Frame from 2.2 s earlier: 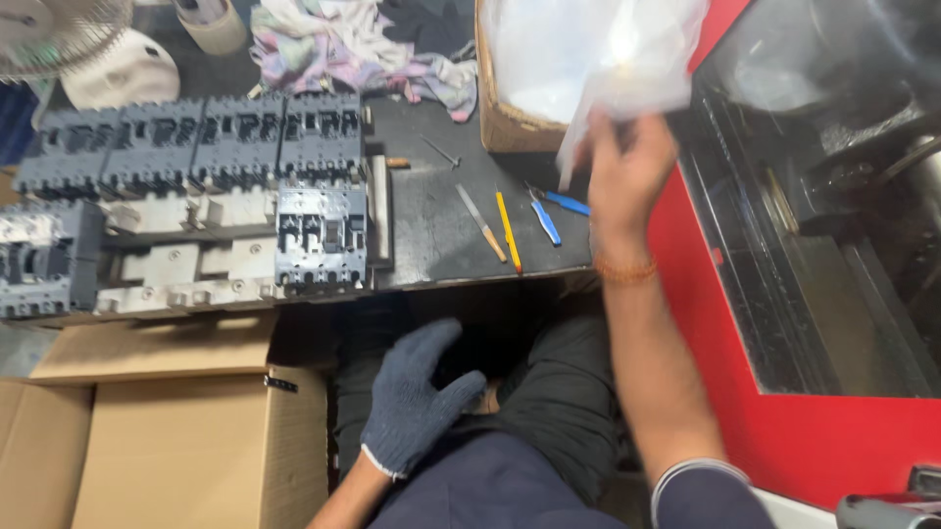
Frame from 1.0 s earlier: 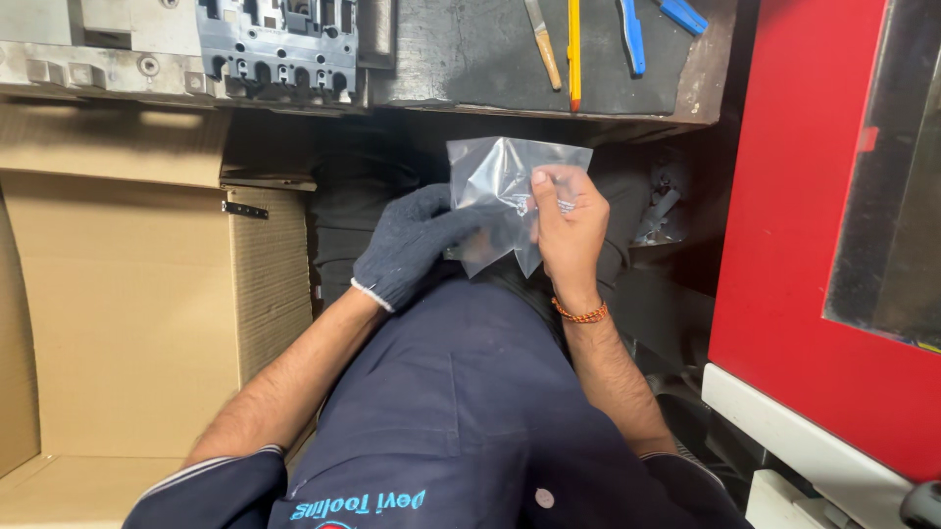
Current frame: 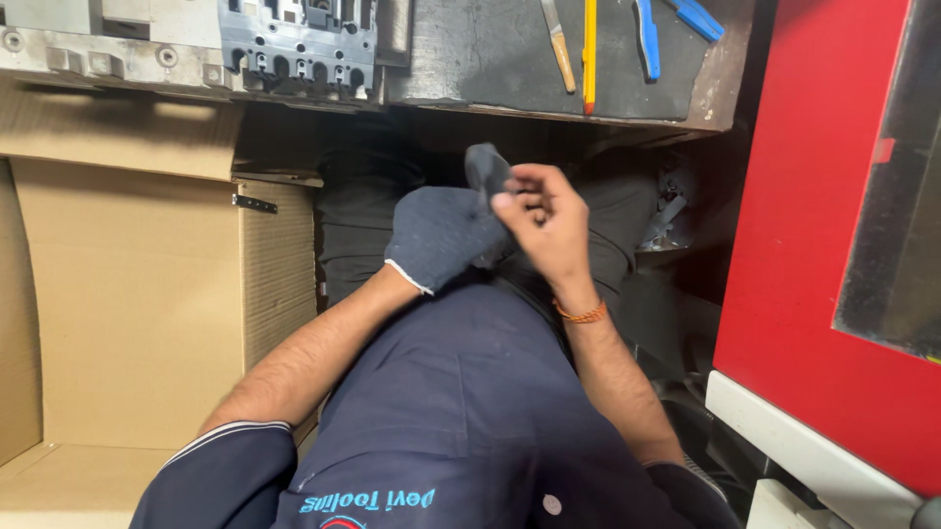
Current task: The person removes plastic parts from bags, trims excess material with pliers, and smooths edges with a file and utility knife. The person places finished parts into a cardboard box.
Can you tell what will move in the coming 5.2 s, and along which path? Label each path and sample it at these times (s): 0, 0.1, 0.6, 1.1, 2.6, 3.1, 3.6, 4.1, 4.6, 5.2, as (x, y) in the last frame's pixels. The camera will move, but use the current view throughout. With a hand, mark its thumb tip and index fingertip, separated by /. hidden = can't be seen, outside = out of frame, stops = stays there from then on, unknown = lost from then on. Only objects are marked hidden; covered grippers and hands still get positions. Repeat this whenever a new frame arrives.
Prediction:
clear plastic bag: (488, 176) (498, 181) (502, 188) (513, 179) (467, 163) (493, 181) (124, 393) (129, 424) (160, 427) (160, 427)
grey molded plastic housing: (298, 32) (298, 32) (298, 32) (298, 32) (495, 225) (499, 203) (173, 394) (141, 436) (165, 435) (165, 435)
left hand: (511, 216)/(490, 222) (504, 236)/(474, 244) (473, 187)/(474, 161) (481, 186)/(483, 164) (458, 160)/(456, 147) (516, 221)/(514, 199) (207, 331)/(216, 297) (164, 452)/(155, 453) (359, 295)/(345, 269) (453, 241)/(451, 224)
right hand: (501, 199)/(512, 174) (505, 188)/(507, 185) (510, 217)/(528, 193) (485, 187)/(486, 163) (523, 255)/(526, 223) (530, 219)/(532, 201) (498, 214)/(495, 207) (488, 153)/(500, 143) (534, 122)/(552, 108) (537, 115)/(550, 98)

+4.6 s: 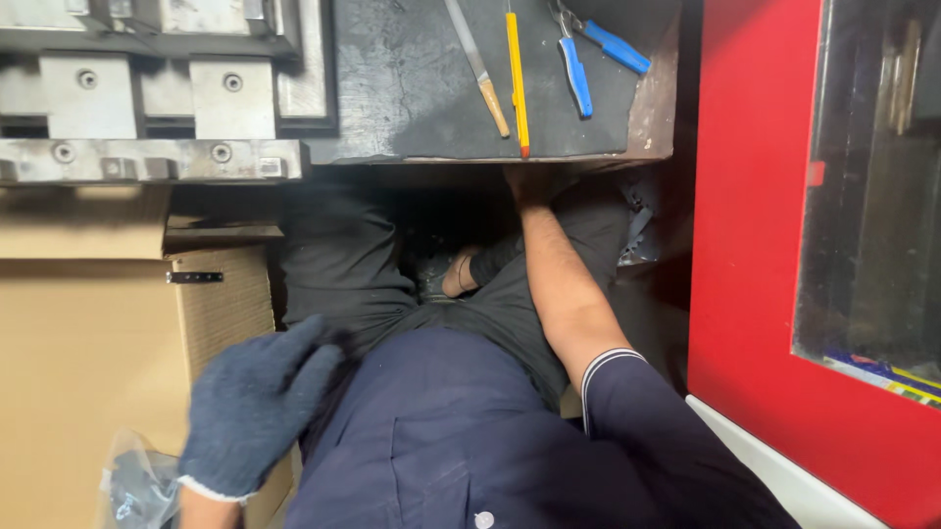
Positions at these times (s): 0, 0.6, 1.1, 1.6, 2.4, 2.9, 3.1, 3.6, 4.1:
clear oval case lid: hidden hidden hidden (463, 249) (453, 107) (450, 122) (450, 122) hidden hidden
black earbud: hidden hidden hidden hidden (459, 250) (468, 247) (492, 258) (601, 436) hidden
small red cord: hidden hidden hidden (430, 265) (411, 252) (429, 261) (425, 259) stops
left hand: (335, 352)/(320, 326) (427, 287)/(423, 268) (457, 194)/(430, 209) (435, 234)/(453, 235) (444, 272)/(447, 230) (464, 282)/(453, 237) (460, 279)/(452, 237) (452, 283)/(453, 242) (451, 285)/(453, 244)
right hand: (503, 140)/(520, 124) (505, 132)/(517, 115) (492, 188)/(504, 163) (473, 264)/(477, 238) (443, 120)/(479, 88) (470, 257)/(475, 237) (499, 264)/(491, 242) outside (575, 478)/(565, 472)

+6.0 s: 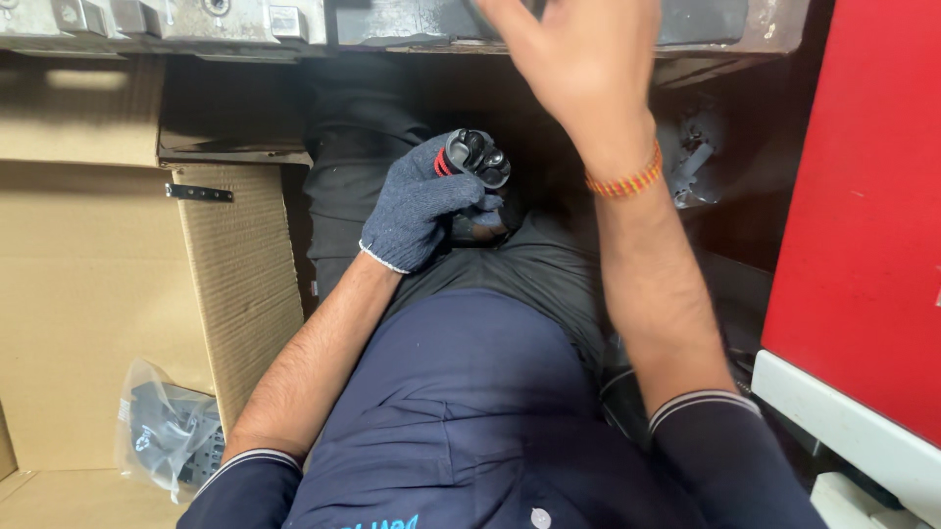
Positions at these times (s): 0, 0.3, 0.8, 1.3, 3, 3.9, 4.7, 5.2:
black earbud case: (478, 157) (486, 154) (490, 154) (490, 155) (480, 156) (491, 175) (500, 176) (500, 177)
small red cord: (443, 162) (449, 159) (455, 159) (456, 159) (444, 161) (456, 171) (465, 180) (465, 175)
left hand: (475, 190)/(489, 144) (480, 186)/(494, 151) (487, 185)/(498, 150) (489, 186)/(499, 147) (479, 183)/(490, 147) (488, 208)/(501, 158) stops

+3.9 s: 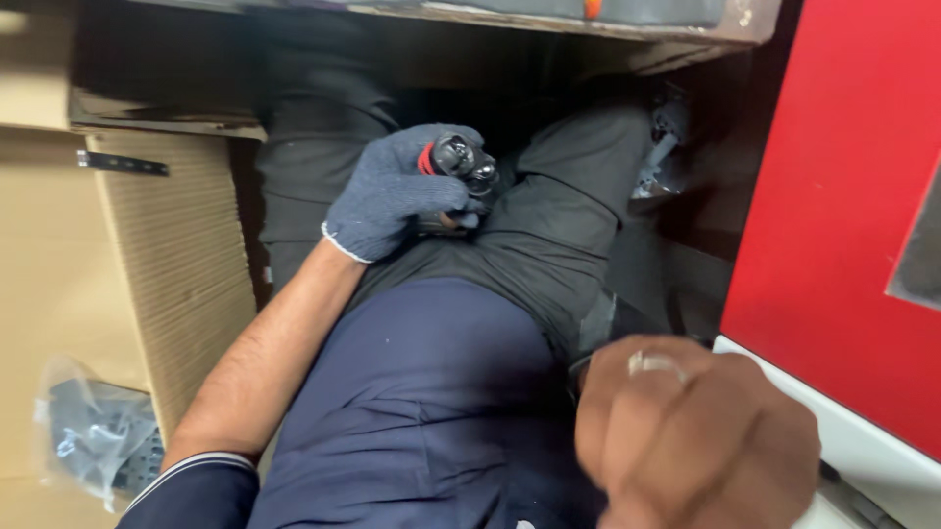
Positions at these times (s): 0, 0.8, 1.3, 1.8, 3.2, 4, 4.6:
black earbud case: (463, 163) (473, 164) (474, 165) (459, 152) (520, 101) hidden hidden
small red cord: (426, 159) (436, 168) (436, 163) (420, 153) (450, 145) (442, 115) hidden
left hand: (461, 199)/(474, 145) (469, 203)/(477, 153) (466, 199)/(481, 148) (452, 184)/(467, 137) (453, 121)/(464, 127) (428, 92)/(445, 83) (454, 81)/(462, 91)
right hand: (639, 375)/(649, 374) (491, 175)/(506, 151) (563, 93)/(575, 79) outside (501, 105)/(529, 101) (529, 49)/(543, 58) (530, 45)/(537, 45)

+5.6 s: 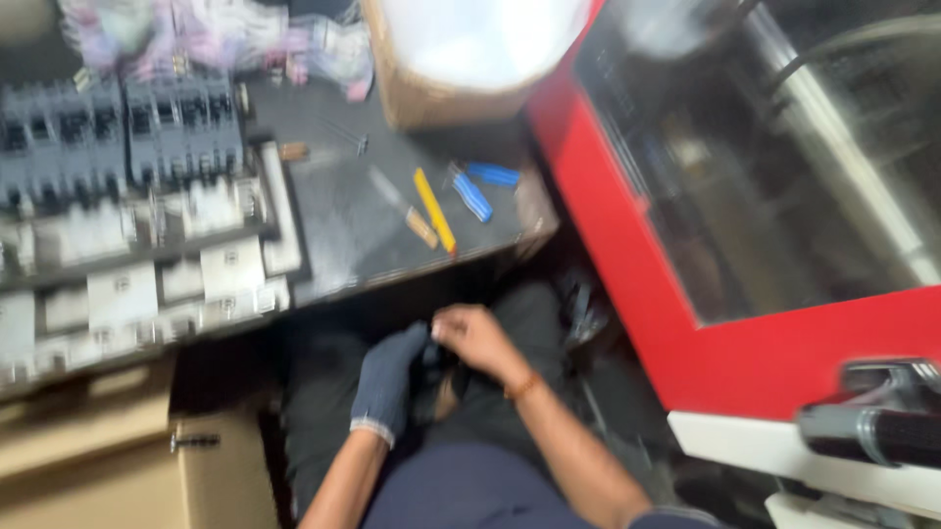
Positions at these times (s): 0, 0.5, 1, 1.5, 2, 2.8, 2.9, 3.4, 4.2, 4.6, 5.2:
grey molded plastic housing with sprue: hidden hidden hidden hidden (394, 291) (396, 381) (395, 379) (388, 358) (407, 322) (414, 325) (384, 253)
yellow utility knife: (434, 210) (434, 210) (434, 210) (434, 210) (434, 210) (416, 217) (419, 213) (436, 231) stops
blue-handled cutting pliers: (475, 182) (475, 182) (475, 182) (475, 182) (475, 182) (475, 182) (475, 182) (461, 211) (463, 325) (460, 330) (443, 335)
left hand: (418, 331)/(432, 346) (412, 286)/(412, 264) (356, 137)/(386, 118) unknown
right hand: (441, 327)/(442, 328) (401, 365)/(378, 344) (397, 292)/(381, 278) outside (459, 260)/(419, 264) (433, 242)/(444, 228) (442, 232)/(458, 219) (472, 216)/(484, 190) (467, 336)/(460, 335) (468, 332)/(465, 335) (443, 373)/(455, 323)

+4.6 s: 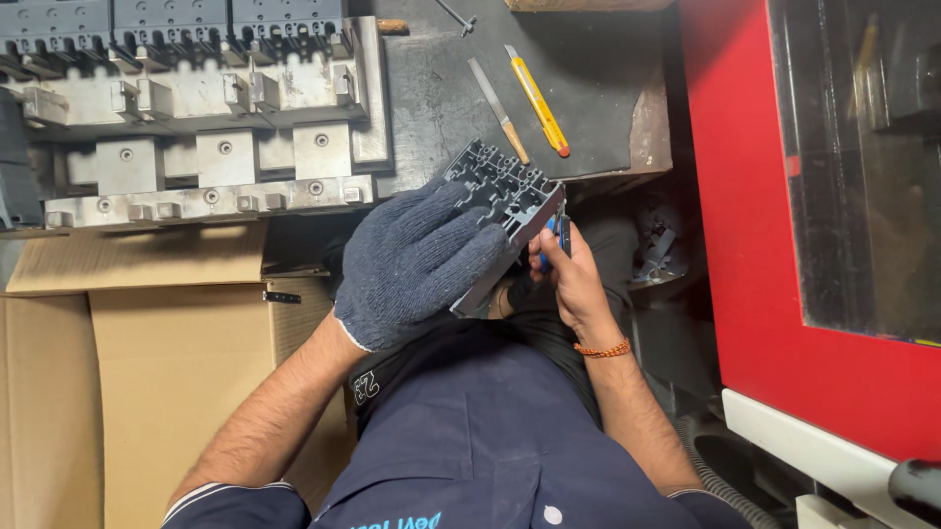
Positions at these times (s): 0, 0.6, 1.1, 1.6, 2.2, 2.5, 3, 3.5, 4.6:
grey molded plastic housing with sprue: (497, 213) (477, 117) (490, 101) (495, 98) (465, 104) (468, 99) (482, 100) (490, 100) (462, 110)
blue-handled cutting pliers: (556, 235) (530, 235) (526, 173) (525, 155) (567, 208) (554, 237) (545, 225) (518, 171) (651, 234)
left hand: (472, 265)/(498, 232) (507, 136)/(473, 121) (514, 112)/(482, 103) (525, 111)/(489, 82) (469, 141)/(433, 112) (502, 78)/(484, 61) (505, 120)/(468, 93) (529, 117)/(485, 99) (514, 118)/(464, 68)
right hand: (544, 231)/(540, 233) (506, 266)/(532, 217) (497, 231)/(524, 178) (509, 212)/(523, 157) (527, 237)/(559, 188) (512, 253)/(544, 206) (496, 252)/(529, 195) (473, 218)/(500, 157) (633, 211)/(635, 211)

